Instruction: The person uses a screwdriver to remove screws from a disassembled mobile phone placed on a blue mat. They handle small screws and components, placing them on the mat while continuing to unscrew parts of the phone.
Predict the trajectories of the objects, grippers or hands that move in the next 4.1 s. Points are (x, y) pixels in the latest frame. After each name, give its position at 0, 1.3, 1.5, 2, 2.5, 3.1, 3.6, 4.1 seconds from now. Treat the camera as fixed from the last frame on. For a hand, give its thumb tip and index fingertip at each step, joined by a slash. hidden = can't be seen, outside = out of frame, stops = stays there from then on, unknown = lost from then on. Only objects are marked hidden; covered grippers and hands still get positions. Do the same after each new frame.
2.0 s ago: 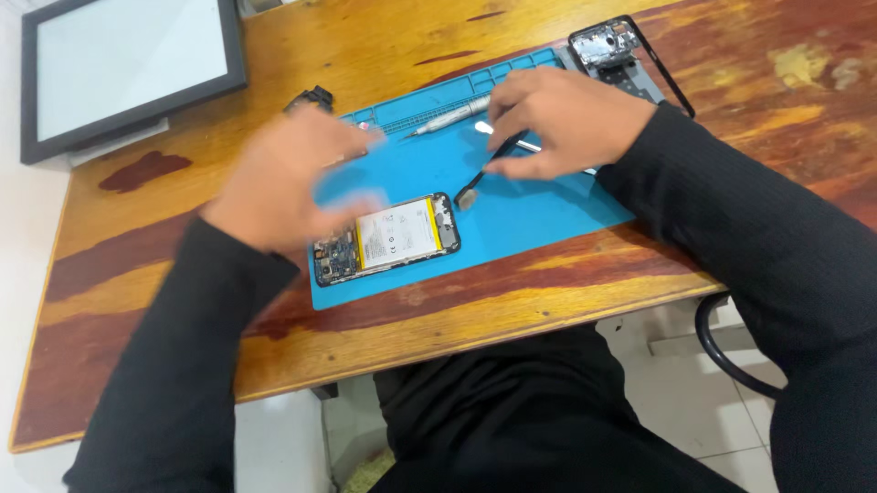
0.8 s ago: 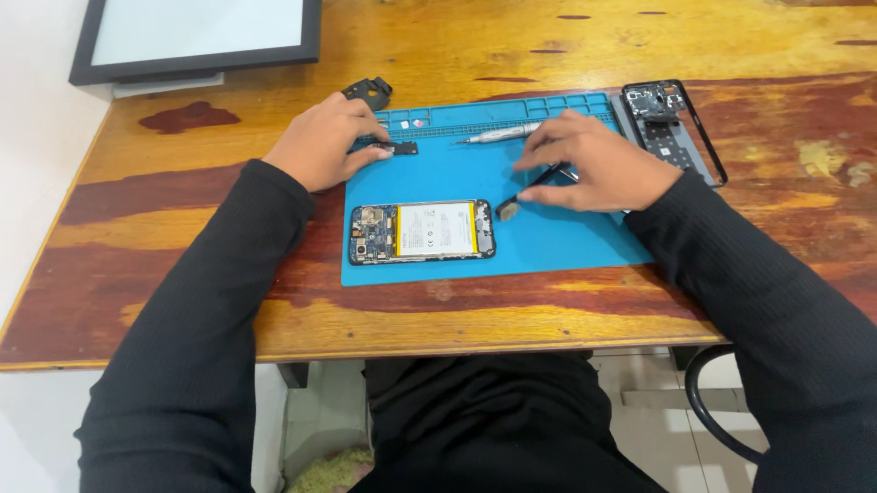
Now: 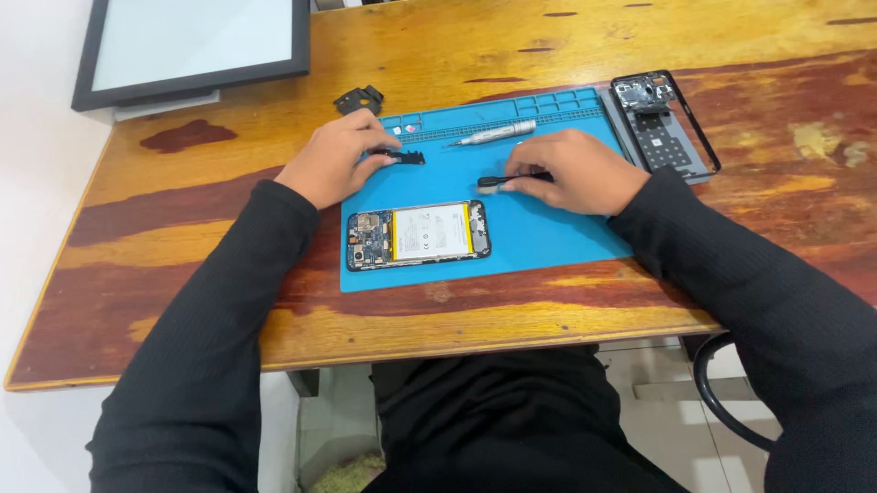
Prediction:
small black and silver speaker module: (399, 156) (441, 165) (437, 165) (477, 167) (575, 124) (572, 136) (568, 148) (568, 148)
left hand: (389, 161)/(396, 145) (439, 158)/(440, 158) (436, 152)/(434, 158) (410, 168)/(416, 156) (406, 167)/(403, 161) (376, 147)/(370, 144) (446, 268)/(449, 209) (452, 279)/(470, 197)
right hand: (510, 191)/(512, 179) (461, 151)/(471, 175) (461, 153)/(472, 176) (490, 167)/(507, 169) (575, 83)/(594, 104) (543, 128)/(548, 117) (629, 70)/(643, 68) (660, 102)/(689, 91)

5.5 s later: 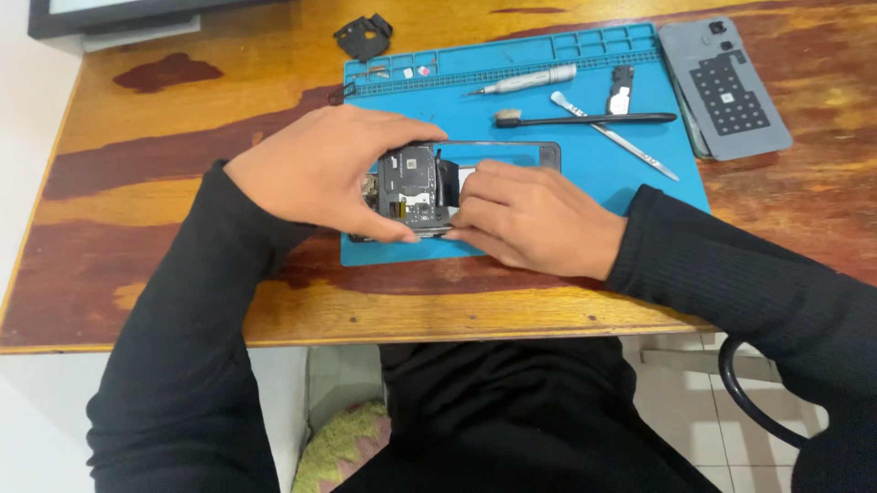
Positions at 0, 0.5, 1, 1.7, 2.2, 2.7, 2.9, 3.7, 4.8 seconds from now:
black phone midframe: (466, 185) (433, 170) (428, 197) (431, 200) (437, 198) (434, 200) (435, 201) (453, 202) (466, 199)
left hand: (410, 242)/(442, 134) (368, 219)/(392, 130) (372, 254)/(399, 166) (373, 254)/(401, 162) (401, 251)/(415, 171) (416, 252)/(433, 168) (455, 218)/(463, 139) (473, 229)/(491, 151) (408, 228)/(399, 159)
right hand: (455, 239)/(470, 223) (509, 224)/(500, 141) (508, 250)/(494, 143) (511, 257)/(498, 159) (505, 252)/(496, 158) (512, 241)/(489, 156) (509, 241)/(486, 156) (508, 235)/(511, 157) (508, 242)/(508, 151)

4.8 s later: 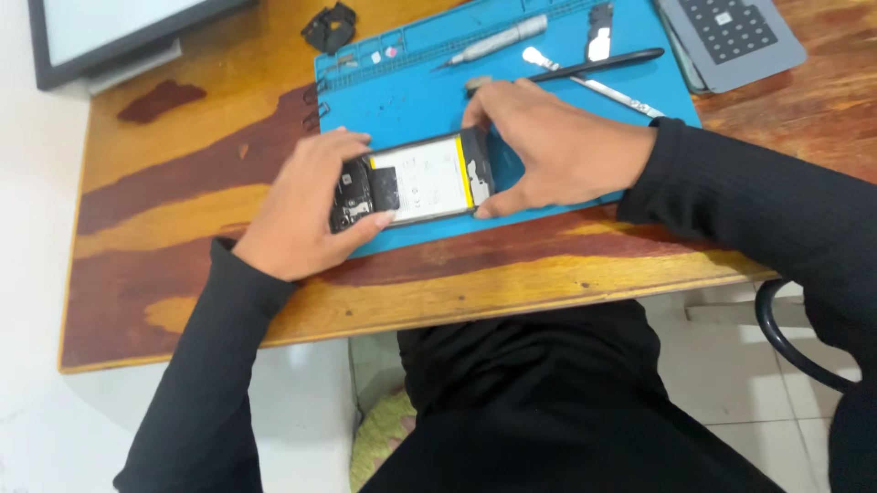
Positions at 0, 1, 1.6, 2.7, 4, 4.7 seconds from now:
opened phone with white battery: (410, 183) (391, 225) (391, 181) (384, 186) (410, 177) (410, 177)
black phone midframe: (410, 183) (374, 230) (378, 185) (375, 191) (410, 177) (410, 177)
silver precision screwdriver: (496, 41) (496, 41) (496, 41) (496, 41) (495, 43) (478, 8)
left hand: (383, 217)/(361, 150) (351, 257)/(333, 232) (360, 146)/(355, 142) (394, 221)/(372, 142) (362, 108)/(363, 102) (400, 49)/(405, 59)
right hand: (484, 215)/(471, 122) (476, 250)/(471, 217) (463, 199)/(445, 119) (484, 211)/(458, 121) (513, 45)/(518, 22) (496, 14)/outside

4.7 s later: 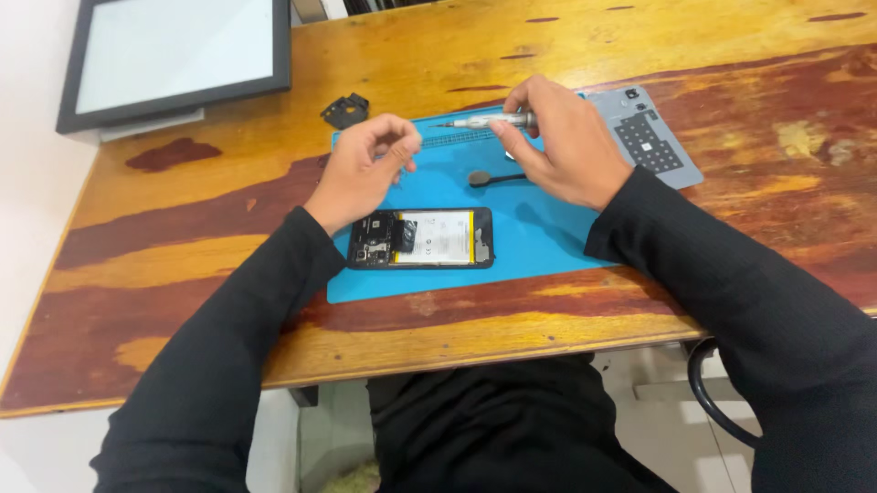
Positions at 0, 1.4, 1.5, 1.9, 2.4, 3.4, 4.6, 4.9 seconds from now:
silver precision screwdriver: (489, 122) (477, 143) (483, 143) (508, 130) (497, 156) (492, 166) (484, 177) (484, 177)
tiny screw: hidden (427, 144) (427, 145) (442, 155) hidden hidden hidden hidden
left hand: (417, 140)/(418, 147) (418, 139)/(422, 157) (421, 144)/(425, 154) (443, 159)/(440, 162) (462, 244)/(474, 219) stops
right hand: (496, 128)/(516, 111) (483, 154)/(492, 135) (485, 156)/(489, 136) (497, 139)/(525, 110) (486, 170)/(493, 131) (483, 182)/(482, 144) (484, 168)/(468, 146) (485, 167)/(469, 146)

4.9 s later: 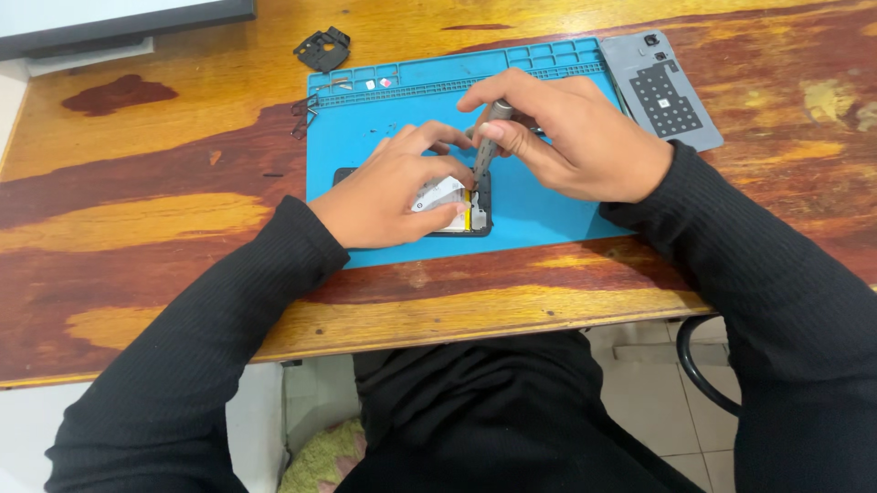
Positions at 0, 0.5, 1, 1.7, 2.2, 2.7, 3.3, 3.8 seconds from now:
silver precision screwdriver: (489, 141) (491, 141) (493, 142) (495, 142) (508, 121) stops
left hand: (455, 215)/(471, 194) (455, 216)/(469, 193) (457, 216)/(459, 201) (462, 209)/(464, 190) (459, 191)/(450, 177) (449, 180)/(444, 174) stops
right hand: (488, 129)/(470, 102) (490, 130)/(471, 103) (490, 135)/(471, 106) (496, 128)/(476, 100) (516, 105)/(509, 78) (533, 106)/(526, 75) (526, 113)/(524, 79) (499, 144)/(538, 77)

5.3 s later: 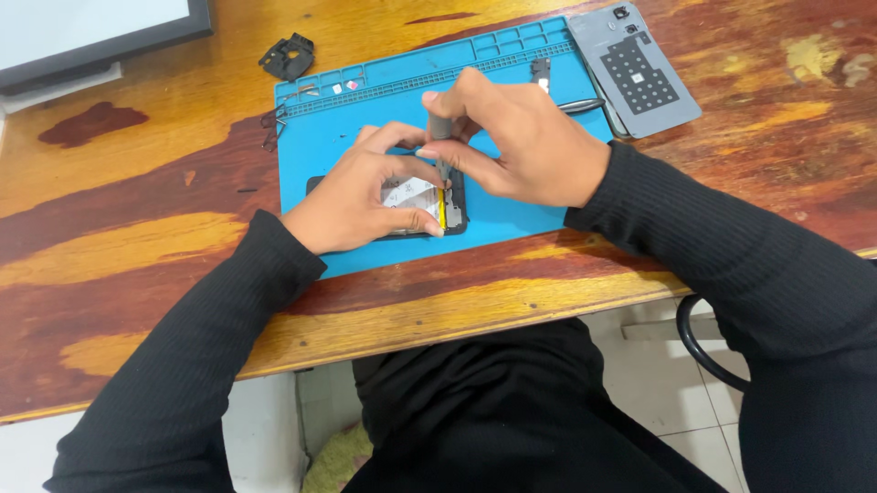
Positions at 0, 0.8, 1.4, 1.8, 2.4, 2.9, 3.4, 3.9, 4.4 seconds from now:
silver precision screwdriver: (441, 140) (437, 152) (437, 150) (434, 148) (458, 101) (453, 100) (456, 96) (459, 116) (456, 121)
tiny screw: hidden hidden (342, 141) (354, 139) (375, 136) (396, 133) (405, 134) (459, 164) (455, 170)
left hand: (438, 241)/(442, 190) (319, 99)/(309, 71) (330, 143)/(326, 138) (331, 115)/(316, 126) (383, 113)/(392, 134) (390, 119)/(398, 152) (402, 131)/(412, 149) (461, 217)/(460, 173) (459, 213)/(458, 171)
right hand: (433, 156)/(436, 105) (449, 143)/(453, 128) (436, 135)/(452, 121) (437, 164)/(447, 124) (459, 115)/(489, 62) (458, 116)/(499, 64) (456, 103)/(497, 61) (457, 123)/(473, 81) (454, 128)/(461, 84)

